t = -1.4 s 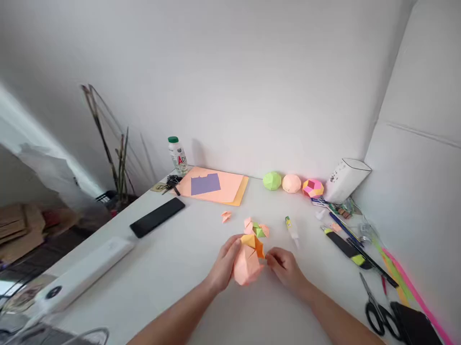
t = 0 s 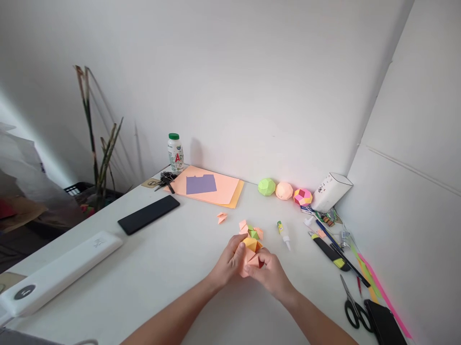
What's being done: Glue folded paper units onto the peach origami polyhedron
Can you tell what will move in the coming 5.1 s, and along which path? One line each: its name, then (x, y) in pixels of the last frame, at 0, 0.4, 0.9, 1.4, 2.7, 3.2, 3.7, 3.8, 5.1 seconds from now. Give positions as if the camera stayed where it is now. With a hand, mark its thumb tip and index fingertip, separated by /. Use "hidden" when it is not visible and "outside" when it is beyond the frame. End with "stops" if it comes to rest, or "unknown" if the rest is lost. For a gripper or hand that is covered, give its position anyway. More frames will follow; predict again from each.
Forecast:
peach origami polyhedron: (250, 256) (250, 258) (251, 265) (249, 259) (239, 296) (253, 287) (255, 277) stops
small glue bottle with yellow-green label: (284, 234) (284, 234) (284, 234) (283, 227) (254, 231) (277, 229) (269, 234) (268, 234) (268, 238)
left hand: (245, 241)/(251, 237) (245, 239)/(249, 235) (255, 257)/(252, 264) (248, 247)/(247, 260) (247, 269)/(247, 275) (256, 265)/(260, 272) (253, 259)/(256, 265) (253, 258)/(256, 265) (254, 263)/(253, 267)
right hand: (247, 269)/(255, 276) (254, 255)/(249, 258) (253, 265)/(252, 267) (276, 226)/(276, 226) (248, 228)/(247, 230) (284, 221)/(274, 215) (268, 232)/(263, 229) (266, 235)/(262, 233) (263, 242)/(261, 239)

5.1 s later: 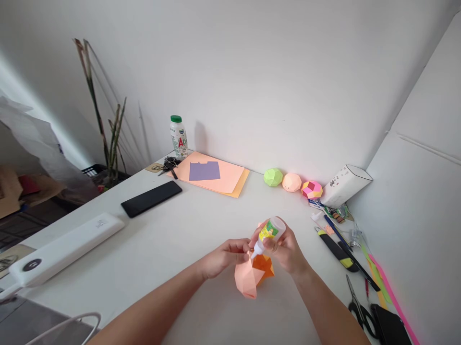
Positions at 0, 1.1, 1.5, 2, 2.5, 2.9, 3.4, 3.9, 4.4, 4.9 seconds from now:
small glue bottle with yellow-green label: (269, 235) (271, 238) (270, 231) (273, 232) (281, 224) (288, 221) stops
folded peach paper unit: hidden hidden hidden hidden hidden (264, 243) (264, 243) (267, 247) stops
right hand: (263, 238)/(262, 234) (262, 242)/(262, 237) (262, 228)/(261, 227) (267, 229)/(264, 224) (275, 212)/(275, 214) (285, 225)/(285, 218) (270, 230)/(266, 227) (265, 249)/(262, 245) (270, 245)/(269, 246) (274, 257)/(269, 254)

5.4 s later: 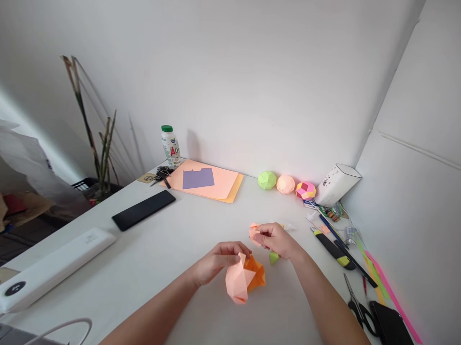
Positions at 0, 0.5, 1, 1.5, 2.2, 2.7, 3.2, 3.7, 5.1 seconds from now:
peach origami polyhedron: (244, 278) (237, 259) (237, 261) stops
folded peach paper unit: (254, 232) (250, 236) (248, 241) (246, 245) (247, 245) (243, 247) (241, 248) (242, 247) (236, 245)
left hand: (241, 260)/(241, 265) (236, 240)/(234, 253) (238, 242)/(238, 254) (238, 243)/(238, 254) (237, 242)/(238, 254) (237, 240)/(233, 254) (237, 241)/(235, 254) (238, 241)/(238, 253) (239, 245)/(242, 252)
right hand: (252, 235)/(256, 245) (249, 236)/(249, 236) (248, 240)/(259, 240) (246, 242)/(252, 244) (246, 241)/(256, 243) (245, 242)/(255, 246) (242, 243)/(254, 247) (242, 244)/(252, 247) (239, 246)/(245, 251)

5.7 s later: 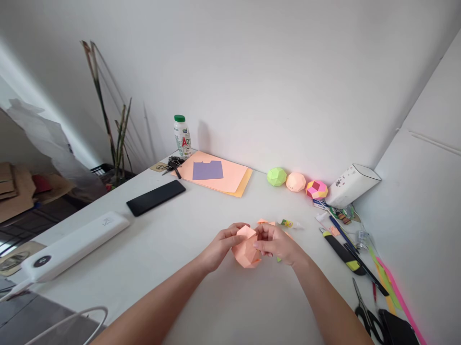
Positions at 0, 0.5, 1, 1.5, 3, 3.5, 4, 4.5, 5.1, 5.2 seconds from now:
peach origami polyhedron: (247, 248) (248, 250) (248, 252) (250, 256) (252, 260) stops
small glue bottle with yellow-green label: (290, 224) (290, 224) (290, 224) (290, 224) (295, 212) (273, 226) (273, 231) (272, 237) stops
left hand: (245, 236)/(253, 242) (247, 240)/(255, 240) (250, 242)/(257, 236) (250, 241)/(256, 235) (252, 242)/(247, 251) stops
right hand: (253, 244)/(254, 239) (250, 242)/(253, 236) (249, 244)/(251, 236) (253, 250)/(251, 233) (289, 215)/(286, 210) (264, 235)/(264, 230) (261, 241)/(269, 231) (258, 246)/(269, 237) stops

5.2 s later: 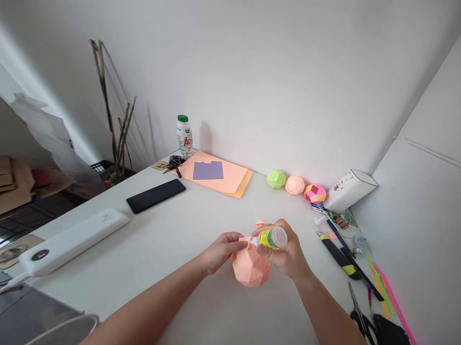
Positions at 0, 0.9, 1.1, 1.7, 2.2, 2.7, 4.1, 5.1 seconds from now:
small glue bottle with yellow-green label: (270, 239) (269, 240) (271, 236) (271, 228) stops
right hand: (256, 246)/(268, 239) (254, 251)/(265, 239) (256, 246)/(267, 236) (263, 233)/(265, 218) (267, 227)/(264, 224) (270, 221)/(267, 221) (267, 226)/(263, 229) (270, 220)/(266, 220)

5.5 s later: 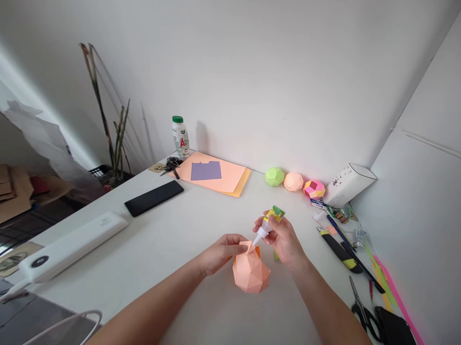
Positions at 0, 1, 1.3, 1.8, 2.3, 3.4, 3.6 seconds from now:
peach origami polyhedron: (251, 269) (251, 270) (251, 270) (251, 270) (250, 268) (253, 257) (255, 252)
small glue bottle with yellow-green label: (269, 223) (274, 226) (267, 234) (266, 235) (282, 214) (277, 219) (277, 219)
left hand: (250, 248)/(249, 253) (250, 248)/(253, 252) (251, 247)/(253, 253) (251, 246)/(252, 253) (250, 247)/(248, 253) (244, 238)/(246, 244) (246, 240)/(248, 245)
right hand: (270, 213)/(266, 215) (269, 231)/(270, 221) (257, 245)/(260, 230) (257, 246)/(258, 232) (279, 207)/(280, 208) (251, 240)/(251, 243) (252, 241)/(257, 241)

